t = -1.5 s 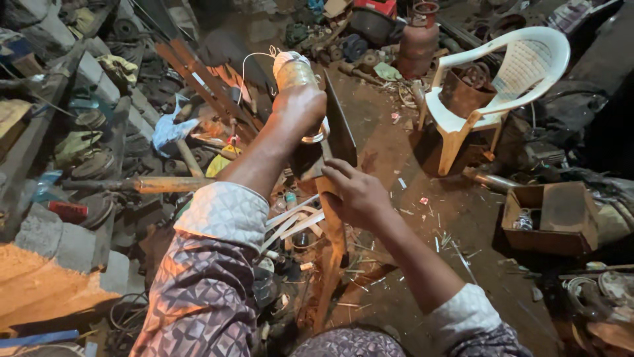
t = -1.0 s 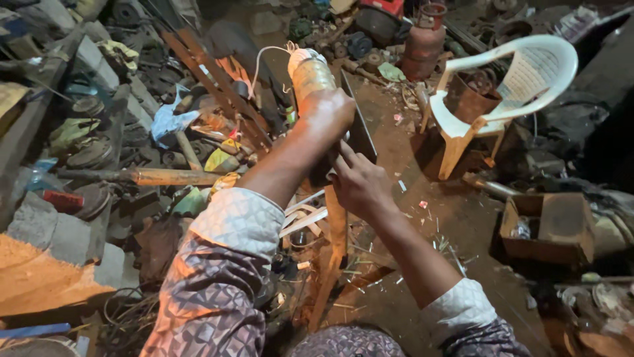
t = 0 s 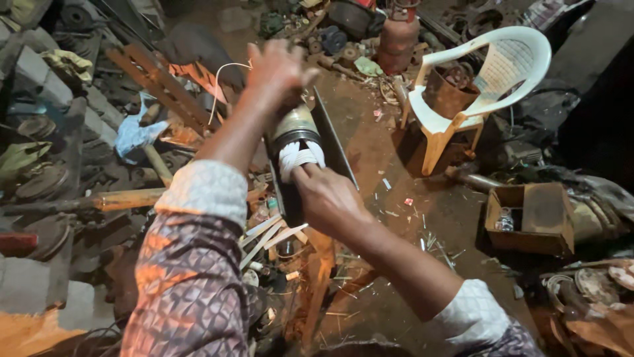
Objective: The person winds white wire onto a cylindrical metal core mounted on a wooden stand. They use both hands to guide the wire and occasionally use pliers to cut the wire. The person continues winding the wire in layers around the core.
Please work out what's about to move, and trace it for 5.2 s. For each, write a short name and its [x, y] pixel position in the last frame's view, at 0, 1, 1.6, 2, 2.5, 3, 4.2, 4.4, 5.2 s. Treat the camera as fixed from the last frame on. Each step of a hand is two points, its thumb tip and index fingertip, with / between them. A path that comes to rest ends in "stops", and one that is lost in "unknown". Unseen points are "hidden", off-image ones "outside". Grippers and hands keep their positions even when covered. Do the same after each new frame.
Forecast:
cylindrical metal core with white wire windings: [294, 124] [283, 113] [284, 115] [287, 118] [286, 119] [283, 124] [283, 109] stops
left hand: [323, 72]/[301, 52] [344, 106]/[336, 97] [289, 199]/[288, 183] [299, 226]/[290, 178] [298, 230]/[281, 192] [301, 229]/[295, 169] [273, 182]/[269, 181] [274, 177]/[270, 179] [272, 183]/[258, 165]
right hand: [307, 190]/[300, 177] [316, 197]/[316, 195] [326, 186]/[328, 183] [331, 186]/[333, 185] [316, 182]/[321, 183] [327, 230]/[317, 207] [314, 181]/[309, 178] [307, 180]/[302, 177] [309, 172]/[301, 167]

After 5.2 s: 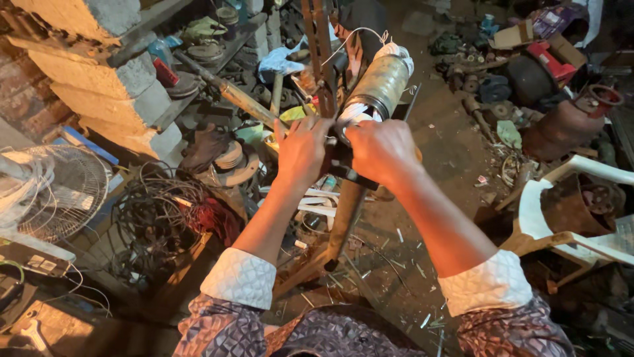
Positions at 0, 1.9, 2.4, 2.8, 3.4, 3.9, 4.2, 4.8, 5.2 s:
cylindrical metal core with white wire windings: [377, 89] hidden [377, 81] [386, 88] [394, 100] [374, 142] [363, 140] [367, 136] [370, 139]
left hand: [329, 140]/[330, 120] [63, 315]/[51, 328] [303, 118]/[299, 102] [421, 29]/[407, 47] [442, 52]/[422, 52] [414, 101]/[397, 96] [393, 100]/[384, 67] [346, 205]/[351, 142] [332, 200]/[346, 144]

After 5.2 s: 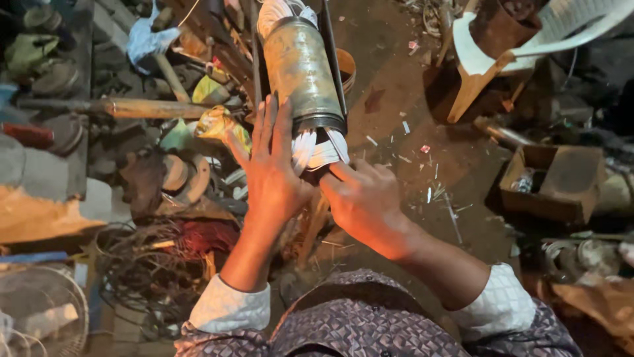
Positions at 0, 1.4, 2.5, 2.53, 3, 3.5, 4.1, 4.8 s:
cylindrical metal core with white wire windings: [303, 79] [277, 74] [282, 78] [281, 75] [289, 75] [304, 69] [300, 74] [281, 78]
left hand: [303, 166]/[282, 101] [306, 162]/[296, 126] [291, 144]/[291, 140] [292, 140]/[294, 137] [325, 161]/[272, 110] [303, 141]/[286, 89] [316, 139]/[314, 98] [303, 166]/[295, 144]
right hand: [329, 188]/[332, 189] [327, 158]/[324, 151] [321, 159]/[321, 147] [320, 159]/[320, 148] [344, 167]/[347, 147] [374, 205]/[382, 186] [385, 217]/[389, 196] [325, 144]/[326, 137]

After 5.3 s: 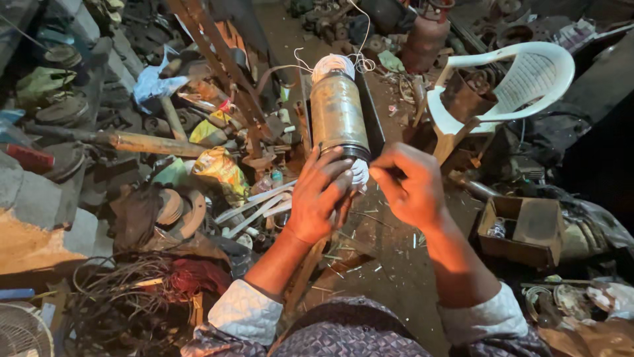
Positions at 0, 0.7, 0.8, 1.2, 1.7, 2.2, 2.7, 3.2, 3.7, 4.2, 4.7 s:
cylindrical metal core with white wire windings: [338, 117] [334, 110] [335, 110] [334, 110] [333, 109] [334, 107] [335, 107] [334, 103] [331, 103] [327, 108] [324, 109]
left hand: [352, 194]/[351, 177] [358, 185]/[360, 166] [361, 185]/[362, 167] [359, 188]/[364, 166] [359, 188]/[362, 167] [361, 187]/[363, 165] [358, 183]/[355, 157] [368, 174]/[360, 157] [359, 165]/[356, 156] [356, 170]/[352, 157] [349, 169]/[349, 148]
right hand: [376, 168]/[382, 168] [395, 176]/[385, 177] [391, 173]/[385, 177] [383, 177]/[381, 179] [382, 166]/[379, 170] [370, 190]/[376, 191] [366, 190]/[376, 192] [385, 155]/[391, 157] [374, 186]/[373, 187] [379, 168]/[381, 171] [394, 162]/[390, 150]

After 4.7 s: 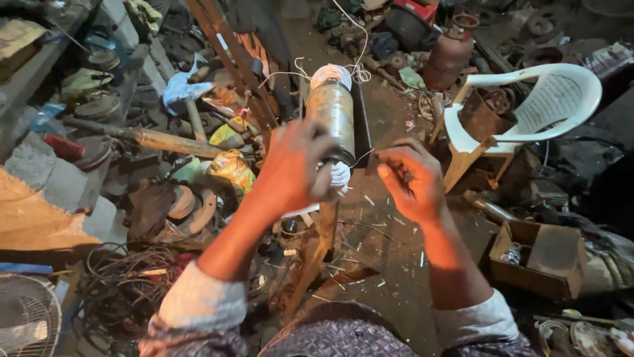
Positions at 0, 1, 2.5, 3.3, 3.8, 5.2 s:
cylindrical metal core with white wire windings: [330, 119] [334, 119] hidden [302, 160] stops
left hand: [336, 174]/[338, 154] [324, 180]/[325, 166] [359, 258]/[362, 237] outside outside outside
right hand: [378, 170]/[374, 158] [353, 181]/[356, 176] [409, 316]/[418, 302] [394, 270]/[393, 259] [375, 272]/[373, 264] [287, 291]/[285, 280]

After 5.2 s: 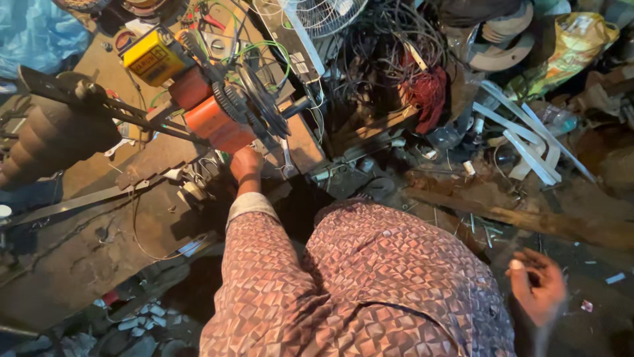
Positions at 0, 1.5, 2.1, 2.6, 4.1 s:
small metal cutting tool: hidden hidden [409, 175] [575, 256] hidden
left hand: [251, 145]/[249, 149] [233, 150]/[238, 153] [401, 179]/[414, 171] [574, 280]/[589, 288] outside
right hand: [518, 264]/[527, 255] [510, 266]/[517, 250] [536, 278]/[546, 261] outside outside

